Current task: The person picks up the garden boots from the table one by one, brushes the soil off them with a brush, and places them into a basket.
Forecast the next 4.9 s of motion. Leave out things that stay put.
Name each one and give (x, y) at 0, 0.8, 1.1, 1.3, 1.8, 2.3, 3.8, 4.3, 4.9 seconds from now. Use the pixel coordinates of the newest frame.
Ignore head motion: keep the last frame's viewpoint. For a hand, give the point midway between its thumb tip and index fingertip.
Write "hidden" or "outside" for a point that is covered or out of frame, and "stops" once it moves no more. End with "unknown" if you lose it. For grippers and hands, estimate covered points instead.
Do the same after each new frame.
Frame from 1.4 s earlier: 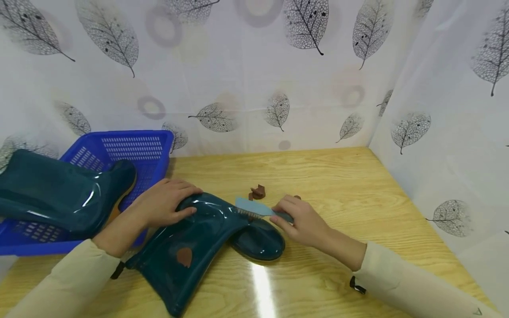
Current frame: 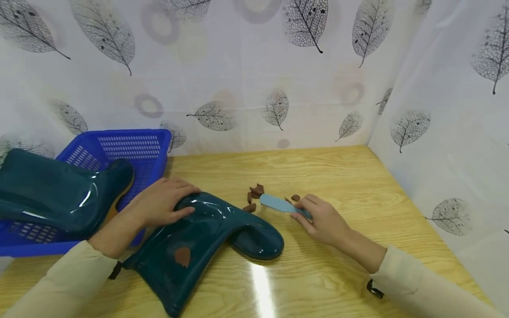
dark green rubber boot: (204, 234) (206, 235) (206, 235) (206, 235) (206, 235) (207, 232) (206, 208) stops
light blue brush: (284, 207) (277, 209) (276, 211) (275, 212) (275, 213) (275, 213) (269, 210) (234, 201) (215, 202)
left hand: (196, 200) (191, 208) (180, 228) (166, 239) (151, 267) (143, 256) (163, 186) (161, 184) (167, 177)
right hand: (293, 214) (286, 216) (284, 218) (284, 219) (284, 220) (284, 221) (277, 217) (242, 203) (223, 199)

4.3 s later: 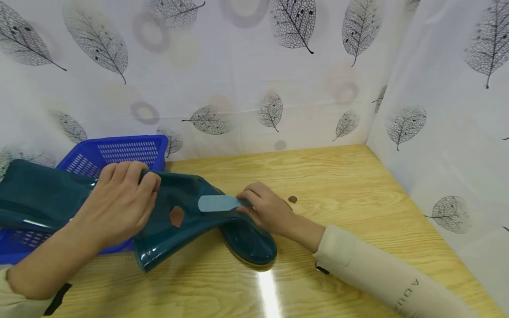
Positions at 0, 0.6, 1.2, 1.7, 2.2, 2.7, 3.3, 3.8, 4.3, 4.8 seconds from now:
light blue brush: (227, 203) (210, 205) (210, 207) (201, 208) (184, 218) (206, 195) (198, 207) (201, 202) stops
left hand: (151, 189) (158, 182) (160, 180) stops
right hand: (236, 205) (217, 202) (213, 206) (203, 206) (188, 213) (208, 198) (200, 204) (205, 197) (204, 203) (206, 204)

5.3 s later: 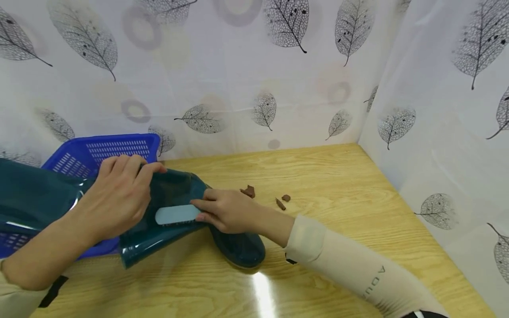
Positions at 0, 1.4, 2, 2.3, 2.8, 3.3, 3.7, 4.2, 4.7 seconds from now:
dark green rubber boot: (186, 205) (186, 206) (188, 207) (187, 207) (189, 208) (189, 208) (189, 210) (189, 218) hidden
light blue brush: (188, 213) (216, 202) (203, 200) (229, 184) (237, 180) (260, 177) (292, 177) (300, 178) hidden
left hand: (153, 177) (151, 177) (151, 179) (150, 179) (150, 178) (150, 181) (145, 190) (135, 189) unknown
right hand: (193, 213) (218, 201) (207, 198) (229, 185) (240, 180) (266, 180) (297, 182) (306, 182) unknown

